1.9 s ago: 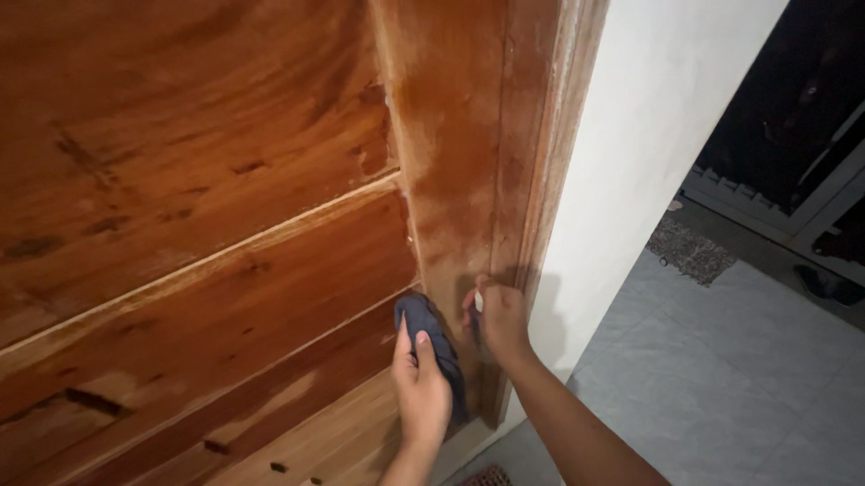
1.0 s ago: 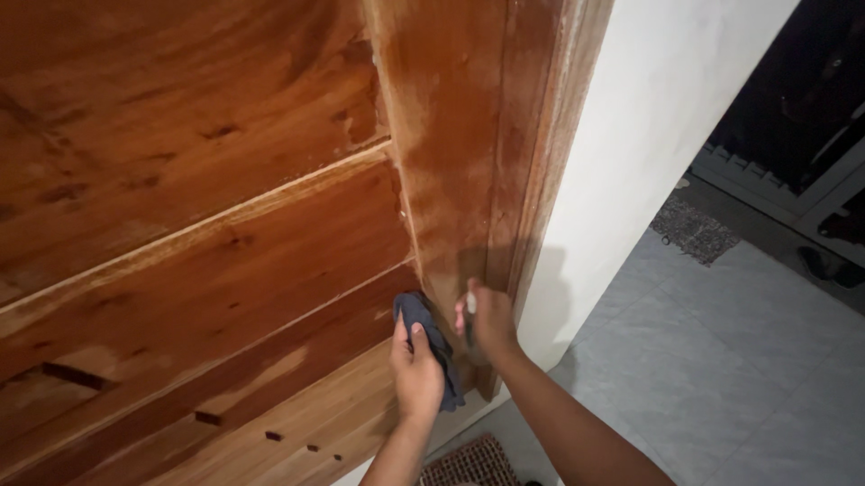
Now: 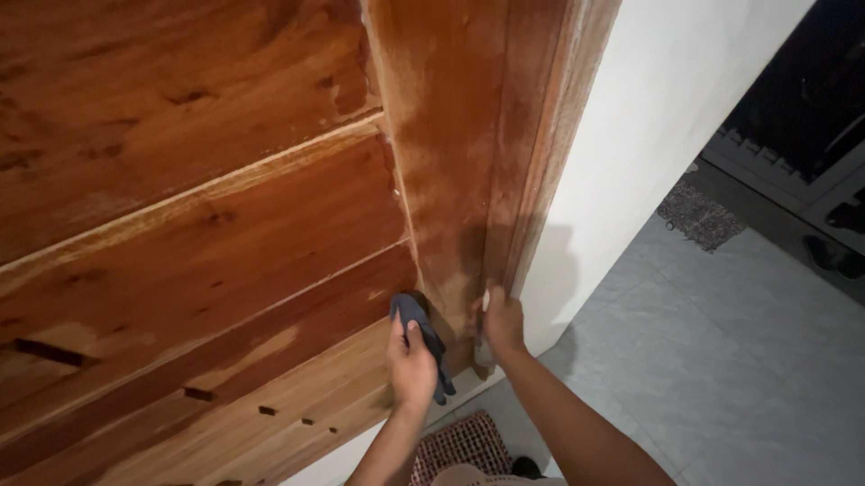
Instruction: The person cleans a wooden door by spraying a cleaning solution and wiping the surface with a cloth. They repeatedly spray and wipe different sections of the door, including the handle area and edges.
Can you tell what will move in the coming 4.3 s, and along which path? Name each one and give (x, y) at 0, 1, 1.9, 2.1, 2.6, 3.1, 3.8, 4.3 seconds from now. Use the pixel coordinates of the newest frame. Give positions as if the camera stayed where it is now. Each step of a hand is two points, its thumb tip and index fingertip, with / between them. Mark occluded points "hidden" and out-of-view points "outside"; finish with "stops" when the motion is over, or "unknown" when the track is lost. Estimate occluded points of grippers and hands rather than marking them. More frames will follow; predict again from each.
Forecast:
dark blue cloth: (423, 339) (379, 412) outside outside outside outside outside outside
small clear spray bottle with white top: (484, 325) (417, 387) outside outside outside outside outside outside
left hand: (412, 322)/(407, 303) (366, 410)/(369, 394) outside outside outside outside outside outside
right hand: (492, 282)/(476, 310) (409, 371)/(410, 379) outside outside outside outside outside outside

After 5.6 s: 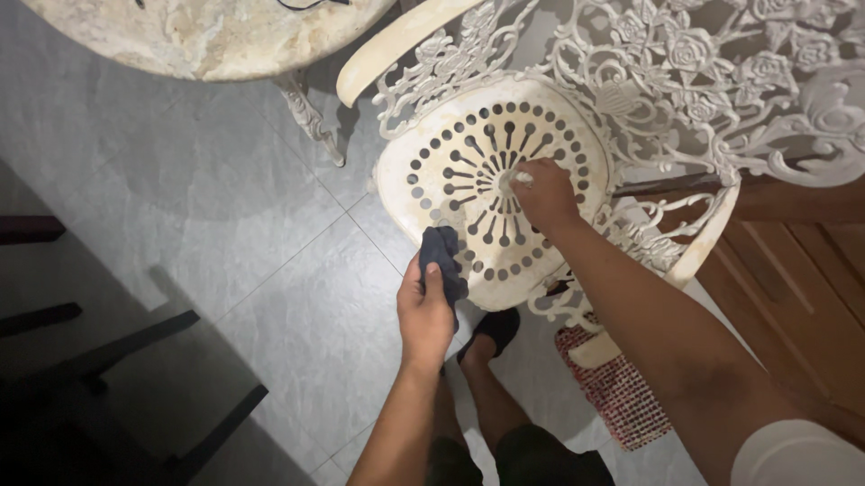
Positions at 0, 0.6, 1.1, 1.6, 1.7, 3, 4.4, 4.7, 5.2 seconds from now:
dark blue cloth: (442, 263) (449, 253) (625, 340) outside outside hidden hidden hidden hidden
left hand: (433, 263)/(438, 242) (439, 255)/(445, 238) (598, 331)/(629, 308) outside outside unknown
right hand: (515, 184)/(518, 168) (508, 182)/(525, 153) (630, 367)/(671, 306) outside outside unknown

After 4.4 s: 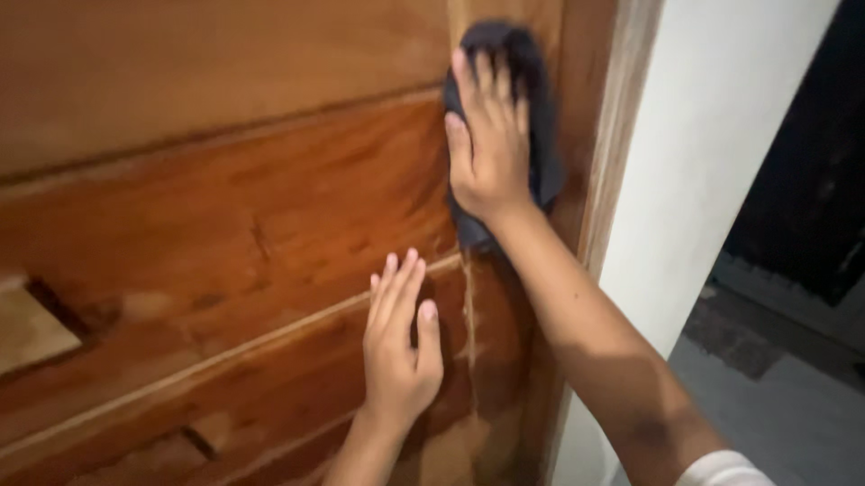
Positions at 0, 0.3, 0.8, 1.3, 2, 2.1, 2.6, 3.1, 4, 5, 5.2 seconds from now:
dark blue cloth: (506, 121) (514, 251) (527, 315) (531, 358) (536, 324) (527, 327) (502, 407) (523, 369) (604, 169) (577, 285) (578, 353)
left hand: (424, 305)/(421, 265) (435, 336)/(434, 299) (454, 379)/(452, 345) (463, 424)/(461, 389) (461, 448)/(458, 423) (459, 447)/(455, 420) (467, 449)/(462, 443) (534, 391)/(505, 340) (620, 187)/(610, 138) (591, 301)/(574, 270) (591, 360)/(558, 333)
right hand: (456, 124)/(468, 62) (480, 252)/(498, 211) (506, 300)/(524, 267) (512, 351)/(533, 324) (508, 320)/(527, 287) (487, 324)/(511, 290) (499, 400)/(520, 379) (542, 357)/(526, 330) (673, 260)/(658, 239) (667, 345)/(665, 314) (652, 379)/(649, 351)

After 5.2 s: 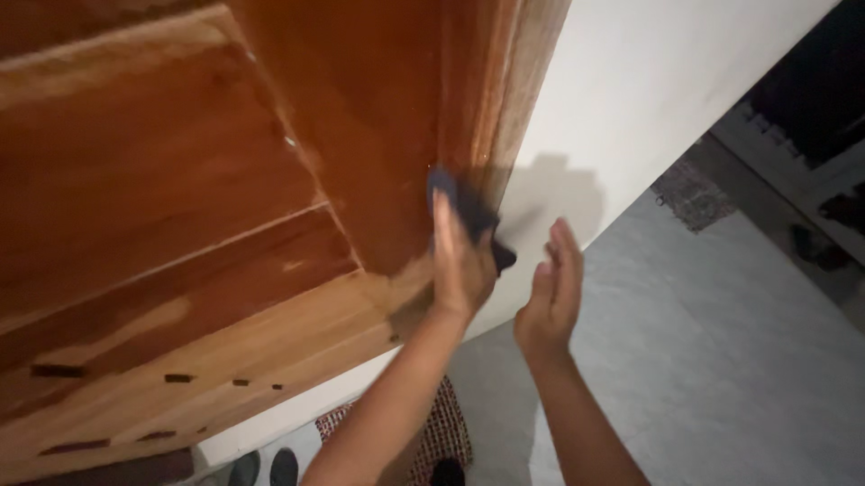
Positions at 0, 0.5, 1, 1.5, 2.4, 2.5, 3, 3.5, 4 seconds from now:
dark blue cloth: (472, 220) (442, 315) (276, 450) outside outside outside outside outside outside
left hand: (487, 229)/(451, 192) (432, 296)/(431, 278) (236, 434)/(258, 401) outside outside outside outside outside outside
right hand: (548, 262)/(556, 226) (465, 307)/(459, 295) (273, 427)/(280, 379) outside outside outside outside outside outside

